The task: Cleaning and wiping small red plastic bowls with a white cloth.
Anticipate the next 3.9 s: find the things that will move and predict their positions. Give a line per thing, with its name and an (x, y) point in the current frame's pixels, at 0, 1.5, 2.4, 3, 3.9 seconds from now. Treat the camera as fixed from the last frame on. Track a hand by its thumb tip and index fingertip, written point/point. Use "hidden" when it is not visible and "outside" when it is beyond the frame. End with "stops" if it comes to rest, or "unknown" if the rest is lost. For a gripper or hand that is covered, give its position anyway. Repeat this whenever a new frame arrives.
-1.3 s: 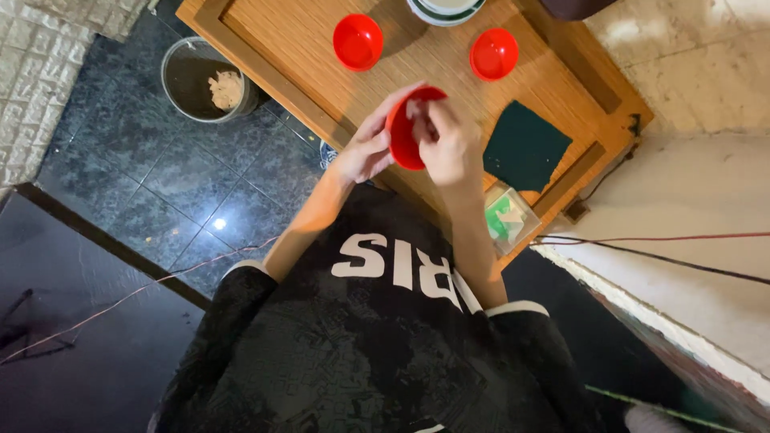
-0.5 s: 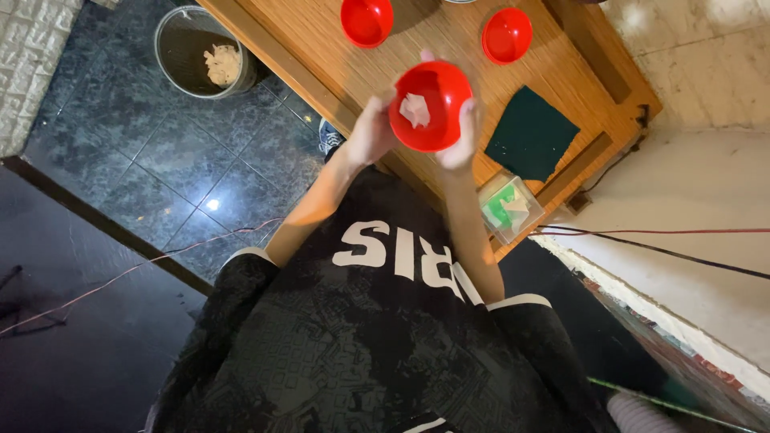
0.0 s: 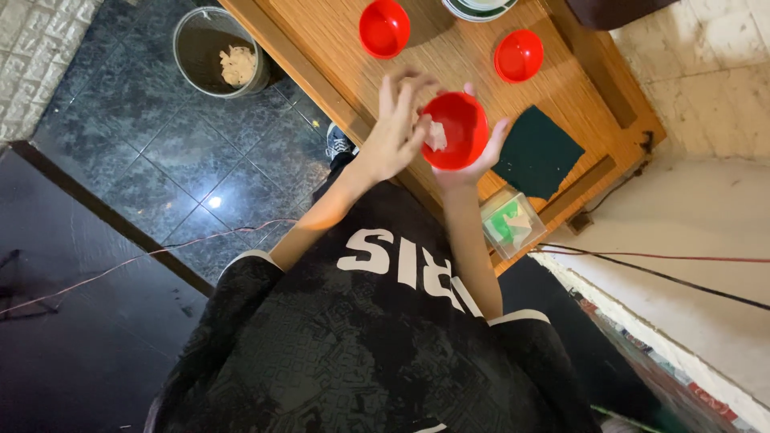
small crumpled white cloth: (436, 135) hidden (451, 145) (454, 135) hidden
left hand: (420, 117)/(435, 82) (445, 130)/(433, 133) (456, 145)/(439, 146) (448, 132)/(442, 139) (439, 137)/(430, 146)
right hand: (508, 119)/(465, 90) (476, 116)/(457, 95) (469, 120)/(451, 97) (467, 114)/(448, 92) (480, 114)/(458, 89)

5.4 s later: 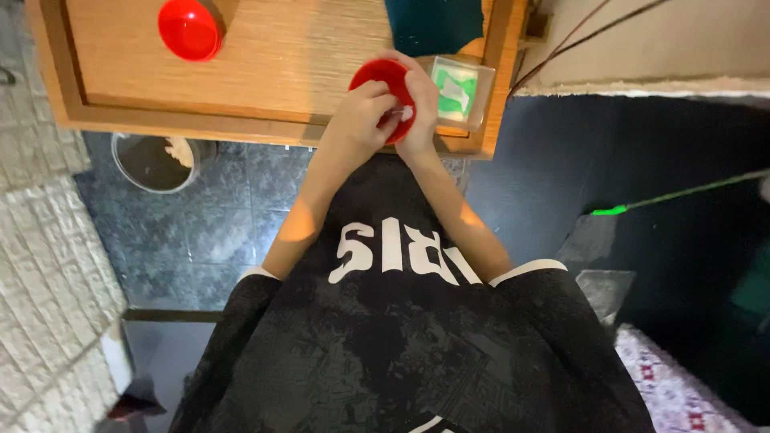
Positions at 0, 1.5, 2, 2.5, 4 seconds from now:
red plastic bowl: (383, 100) (384, 81) (371, 63) (342, 32) (340, 178)
small crumpled white cloth: (404, 113) (395, 92) (375, 86) (346, 59) (327, 162)
left hand: (399, 114)/(391, 119) (388, 88)/(380, 96) (360, 84)/(363, 88) (331, 43)/(343, 46) (326, 147)/(359, 140)
right hand: (408, 75)/(382, 57) (415, 63)/(390, 35) (404, 44)/(380, 11) (385, 39)/outside (333, 174)/(336, 163)

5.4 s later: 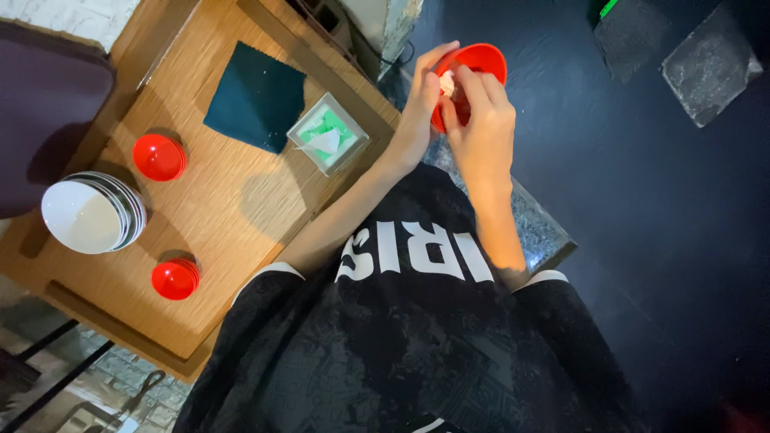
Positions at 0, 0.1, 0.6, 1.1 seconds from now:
red plastic bowl: (468, 85) (463, 81) (433, 68) (437, 59)
small crumpled white cloth: (446, 83) (443, 77) (409, 90) (408, 50)
left hand: (433, 76)/(456, 48) (430, 72)/(451, 44) (388, 55)/(420, 32) (396, 45)/(428, 20)
right hand: (450, 98)/(453, 73) (451, 84)/(450, 69) (417, 93)/(410, 89) (411, 49)/(410, 49)

